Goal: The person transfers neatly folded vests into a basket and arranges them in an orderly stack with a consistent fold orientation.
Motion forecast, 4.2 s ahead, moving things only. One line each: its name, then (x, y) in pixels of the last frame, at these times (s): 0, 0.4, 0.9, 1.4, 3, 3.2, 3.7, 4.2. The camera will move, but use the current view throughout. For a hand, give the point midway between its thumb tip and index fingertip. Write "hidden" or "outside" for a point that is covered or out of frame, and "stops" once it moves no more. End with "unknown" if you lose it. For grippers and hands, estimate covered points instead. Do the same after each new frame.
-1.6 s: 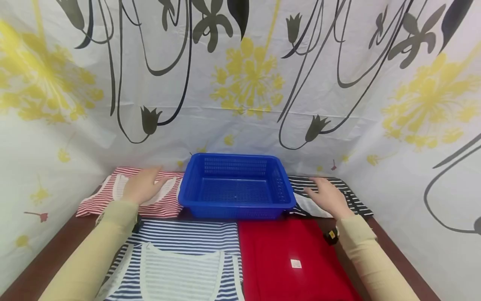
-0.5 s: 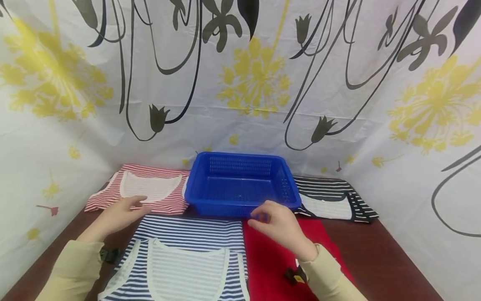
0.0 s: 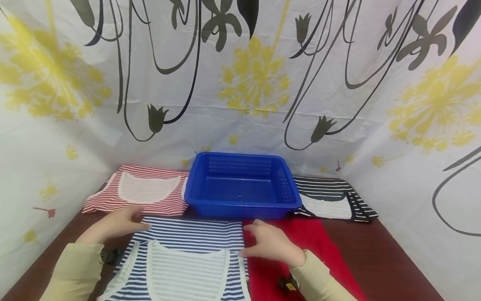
blue and white striped vest: (186, 263) (186, 263) (186, 263) (186, 264) (186, 262) (186, 262) (187, 258) (190, 253)
left hand: (151, 219) (143, 238) (144, 243) (143, 246) (147, 241) (148, 241) (151, 232) (154, 224)
right hand: (246, 242) (246, 256) (245, 262) (244, 264) (241, 261) (242, 260) (243, 255) (245, 249)

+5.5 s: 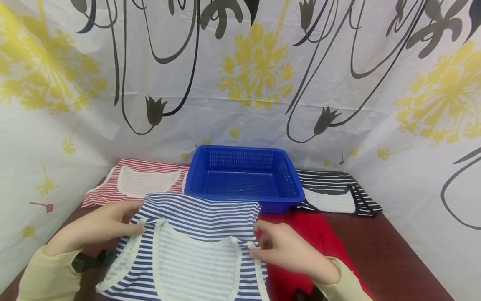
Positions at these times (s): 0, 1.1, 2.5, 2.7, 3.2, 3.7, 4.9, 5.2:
blue and white striped vest: (195, 247) (233, 192) (246, 161) (247, 166) (245, 172) (244, 175) (245, 181) (244, 182)
left hand: (152, 215) (188, 174) (211, 147) (212, 153) (212, 159) (213, 163) (217, 164) (217, 165)
right hand: (256, 248) (292, 183) (294, 149) (292, 153) (287, 162) (284, 166) (283, 174) (283, 174)

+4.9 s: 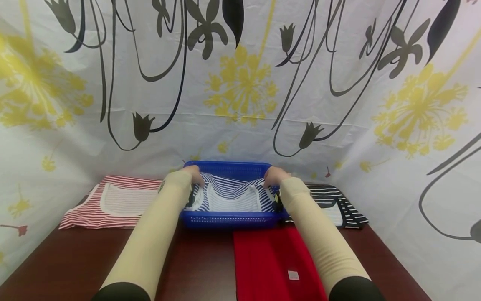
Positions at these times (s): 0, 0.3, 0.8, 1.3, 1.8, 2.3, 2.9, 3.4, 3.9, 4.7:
left hand: (205, 178) (205, 178) (206, 183) (205, 183) (203, 183) (207, 182) (212, 186) (212, 183) (212, 162) (236, 220)
right hand: (270, 186) (270, 186) (270, 187) (273, 188) (270, 189) (265, 182) (257, 183) (257, 182) (278, 184) (321, 228)

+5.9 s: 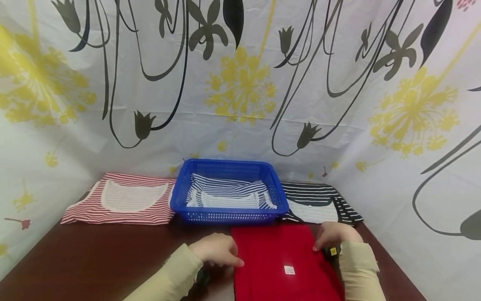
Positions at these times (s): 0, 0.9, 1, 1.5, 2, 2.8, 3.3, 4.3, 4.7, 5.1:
solid red vest: (285, 264) (285, 265) (285, 265) (285, 264) (286, 264) (286, 262) (291, 259) (297, 257) (287, 245) (271, 233)
left hand: (243, 264) (244, 232) (243, 230) (246, 236) (252, 254) (251, 254) (257, 252) (261, 252) (253, 239) (236, 226)
right hand: (322, 249) (322, 249) (323, 248) (320, 249) (320, 248) (319, 243) (324, 236) (331, 232) (323, 224) (310, 212)

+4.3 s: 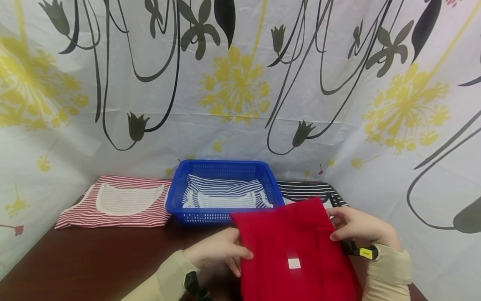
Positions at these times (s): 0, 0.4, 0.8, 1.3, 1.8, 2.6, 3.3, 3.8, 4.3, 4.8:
solid red vest: (292, 256) (282, 244) (267, 232) (250, 217) (237, 192) (226, 164) (227, 170) (227, 175) (227, 181) (227, 184)
left hand: (257, 251) (249, 238) (231, 226) (210, 210) (197, 184) (192, 149) (196, 155) (197, 160) (197, 164) (200, 171)
right hand: (326, 230) (319, 221) (306, 210) (292, 197) (282, 175) (270, 151) (264, 154) (263, 159) (260, 162) (259, 167)

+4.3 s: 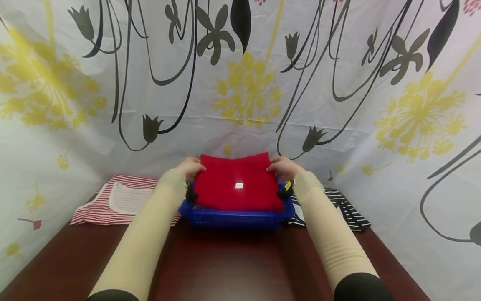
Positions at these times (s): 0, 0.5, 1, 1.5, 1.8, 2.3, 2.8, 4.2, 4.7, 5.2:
solid red vest: (237, 184) (237, 187) (236, 191) (237, 193) (236, 195) (236, 196) stops
left hand: (208, 166) (211, 174) (210, 180) (209, 183) (209, 186) (208, 183) (209, 187) (210, 191) (210, 174) (132, 146)
right hand: (271, 166) (269, 171) (268, 175) (267, 180) (267, 183) (266, 185) (266, 185) (266, 185) (254, 162) (169, 168)

